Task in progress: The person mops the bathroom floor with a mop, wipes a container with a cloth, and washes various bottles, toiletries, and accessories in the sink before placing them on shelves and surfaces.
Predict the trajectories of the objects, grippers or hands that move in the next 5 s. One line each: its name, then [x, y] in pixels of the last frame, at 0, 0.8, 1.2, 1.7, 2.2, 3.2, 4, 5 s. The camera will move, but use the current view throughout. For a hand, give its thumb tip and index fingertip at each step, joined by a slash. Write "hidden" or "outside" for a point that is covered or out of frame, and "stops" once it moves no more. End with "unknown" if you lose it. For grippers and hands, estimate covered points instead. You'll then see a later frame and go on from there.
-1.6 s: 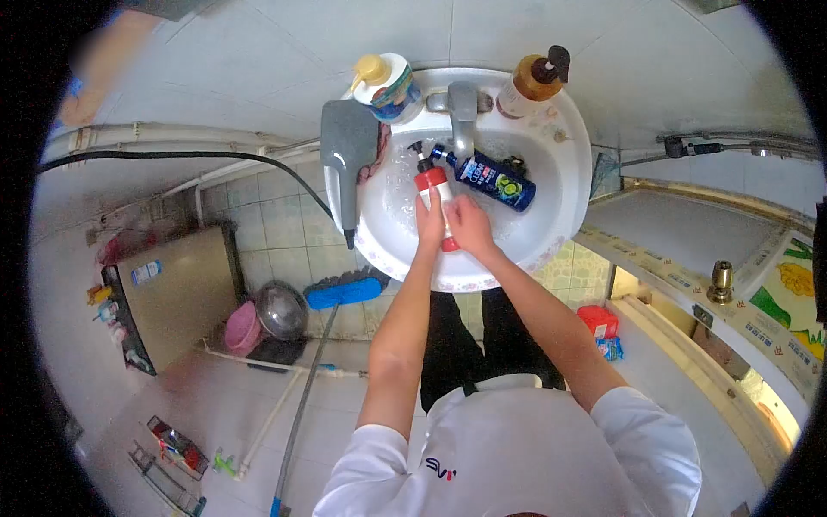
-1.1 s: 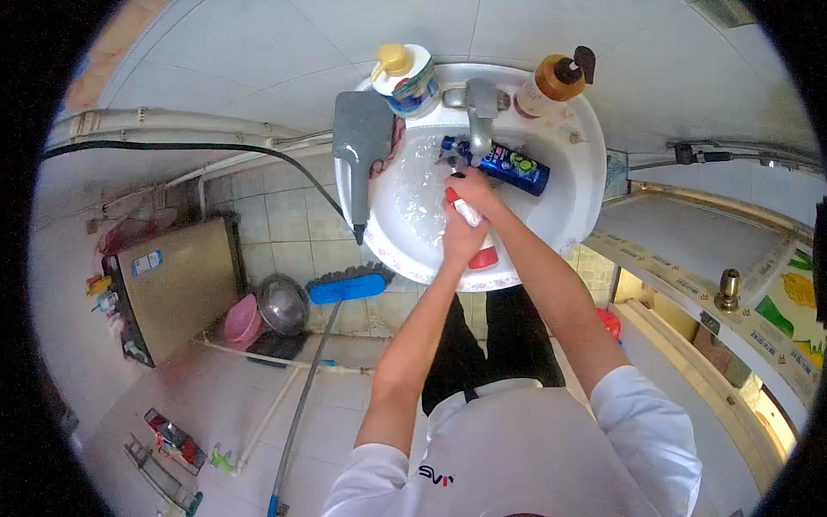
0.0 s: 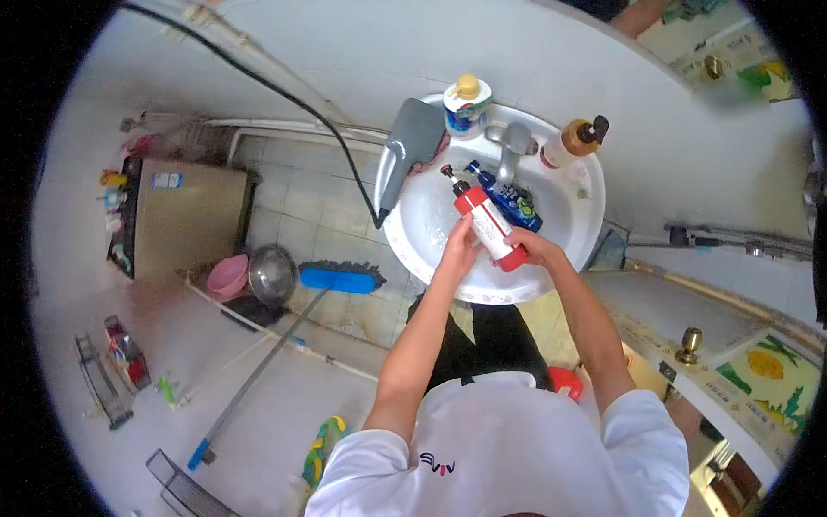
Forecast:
red and white pump bottle: [486, 224] [186, 296] [116, 454] [155, 447] [157, 495] [162, 479] stops
dark blue pump bottle: [512, 203] [493, 233] [485, 241] [494, 233] [488, 217] [490, 207] [112, 468] [170, 495]
left hand: [465, 212]/[479, 211] [218, 286]/[190, 273] [98, 455]/[103, 461] [145, 465]/[139, 468] [153, 453]/[151, 472] [506, 220]/[482, 205] unknown
right hand: [504, 237]/[489, 233] [513, 273]/[517, 265] [448, 289]/[448, 272] [496, 281]/[495, 260] [496, 243]/[512, 225] [510, 226]/[508, 228] [505, 265]/[511, 269] [479, 249]/[484, 249]

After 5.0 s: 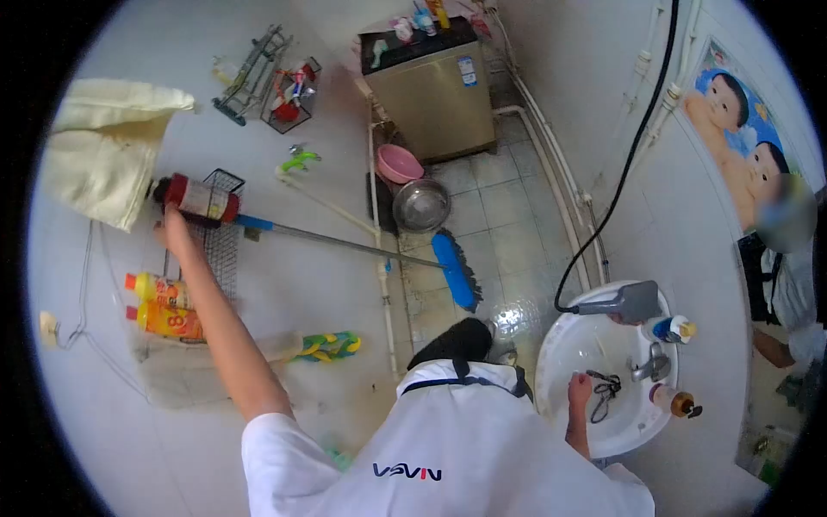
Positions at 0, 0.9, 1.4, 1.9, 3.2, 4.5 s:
white tube with pink cap: [403, 28] [403, 28] [400, 30] [397, 31] [578, 355] [604, 356]
slim white bottle: hidden [404, 26] [404, 26] [401, 23] hidden [597, 381]
left hand: [169, 200]/[171, 200] [432, 40]/[420, 40] unknown
right hand: [578, 373]/[579, 375] [604, 375]/[607, 384] unknown

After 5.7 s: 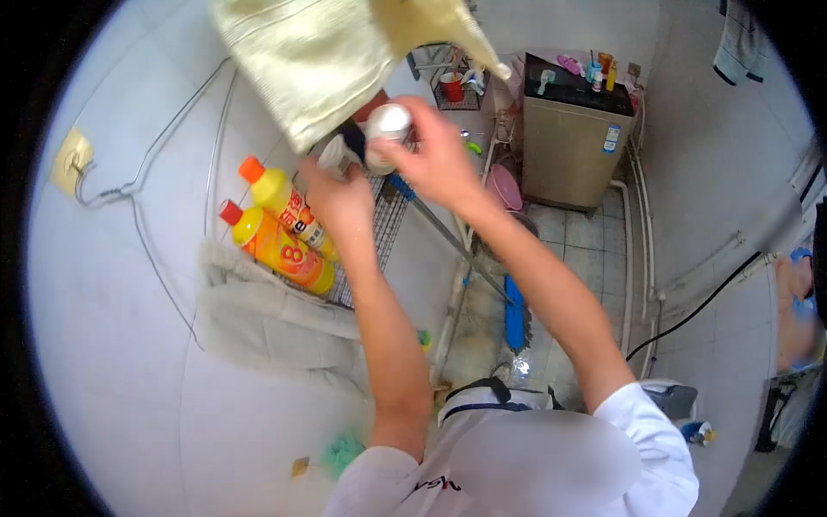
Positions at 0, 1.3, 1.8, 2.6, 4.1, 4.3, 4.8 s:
short white pill bottle: [597, 81] [597, 81] [597, 81] [597, 89] [607, 460] [606, 462] [615, 454]
pink-purple bottle: [569, 63] [569, 63] [569, 63] [567, 71] [623, 414] [600, 435] [610, 439]
white tube with red label: [565, 75] [565, 75] [565, 75] [552, 74] [608, 423] [582, 435] [585, 437]
left hand: [355, 156]/[329, 155] [575, 127]/[569, 117] [558, 64]/[553, 58] [574, 62]/[564, 63] [641, 422]/[634, 421] [615, 444]/[609, 439] [615, 451]/[618, 444]
right hand: [382, 148]/[396, 112] [644, 306]/[649, 309] [635, 175]/[636, 175] [595, 84]/[601, 83] [621, 457]/[612, 462] [612, 457]/[608, 468] [627, 449]/[615, 460]

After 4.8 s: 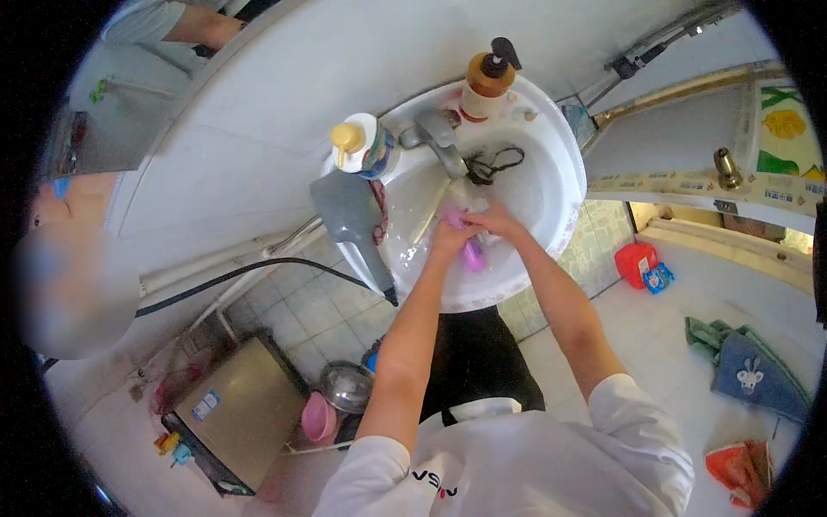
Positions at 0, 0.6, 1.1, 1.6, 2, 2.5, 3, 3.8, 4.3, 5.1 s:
short white pill bottle: [478, 207] [503, 228] [502, 220] [500, 224] [503, 214] outside outside hidden hidden hidden
pink-purple bottle: [467, 242] [464, 243] [478, 237] [466, 247] [449, 293] [413, 516] outside outside outside outside
white tube with red label: [475, 236] [475, 217] [481, 218] [465, 228] [438, 260] [384, 497] [423, 491] outside outside outside
small light blue tube: hidden hidden [471, 253] [479, 266] hidden hidden hidden hidden outside outside
left hand: [477, 226]/[464, 216] [461, 223]/[465, 219] [446, 228]/[464, 221] [459, 234]/[458, 228] [444, 285]/[435, 277] [396, 515]/[391, 505] outside/[413, 516] outside outside outside
right hand: [465, 212]/[485, 196] [476, 209]/[475, 204] [470, 214]/[471, 208] [471, 224]/[469, 219] [487, 222]/[478, 207] outside outside outside outside outside

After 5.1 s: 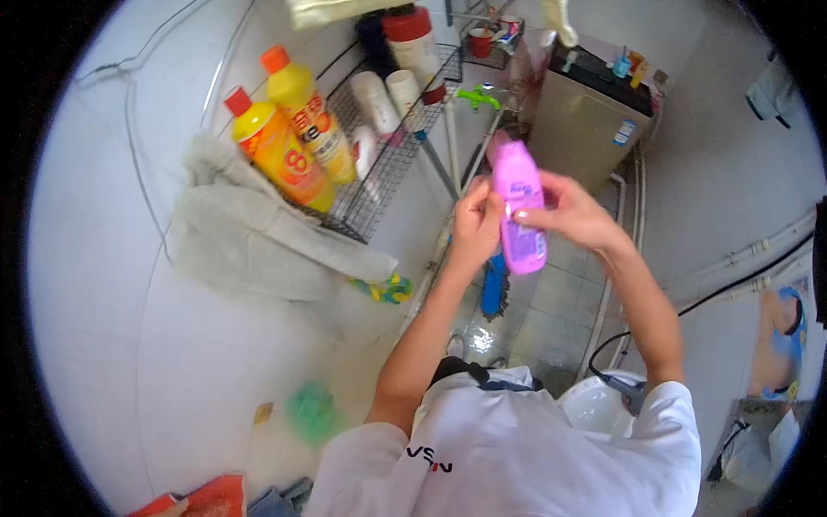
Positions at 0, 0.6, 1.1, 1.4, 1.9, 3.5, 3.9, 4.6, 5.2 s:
pink-purple bottle: [519, 209] [323, 85] [319, 94] [319, 94] [319, 94] [301, 96] [260, 141] stops
small light blue tube: [488, 280] [478, 294] [476, 268] [459, 224] [324, 204] stops
slim yellow pump bottle: [638, 74] [638, 74] [638, 74] [638, 74] [638, 74] [638, 74] [638, 74] [638, 63] [635, 327]
left hand: [491, 190]/[502, 173] [484, 242]/[493, 244] [477, 234]/[485, 236] [431, 200]/[447, 178] [411, 293]/[400, 265] [413, 420]/[403, 415] [464, 295]/[466, 299] [621, 68]/[611, 60] [641, 204]/[647, 204]
right hand: [517, 216]/[508, 184] [325, 77]/[327, 41] [360, 70]/[349, 44] [470, 240]/[467, 202] [303, 168]/[316, 148] [448, 130]/[460, 96] [608, 155]/[615, 157] [632, 70]/[639, 73] [638, 335]/[633, 350]

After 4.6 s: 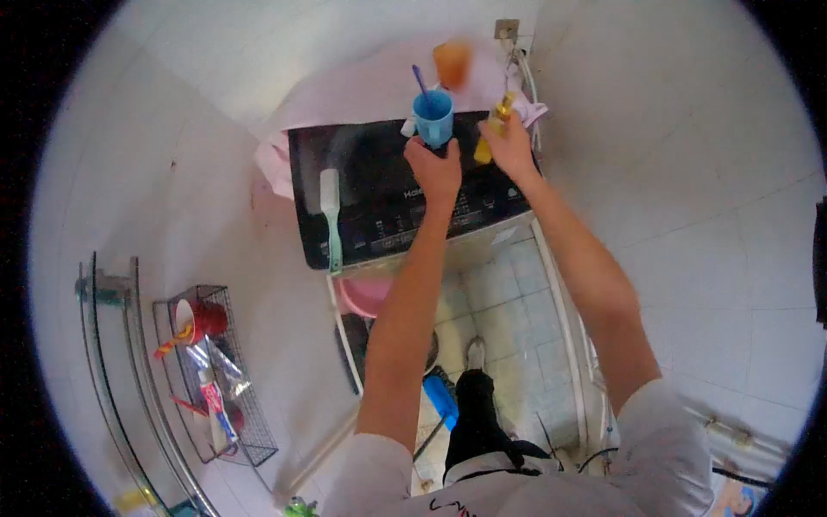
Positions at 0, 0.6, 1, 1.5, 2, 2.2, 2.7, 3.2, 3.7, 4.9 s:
slim yellow pump bottle: [492, 132] outside outside outside outside outside outside outside outside hidden
left hand: [453, 142]/[417, 135] [568, 473]/[577, 467] outside outside outside outside outside outside outside outside
right hand: [479, 124]/[497, 112] outside outside outside outside outside outside outside outside outside

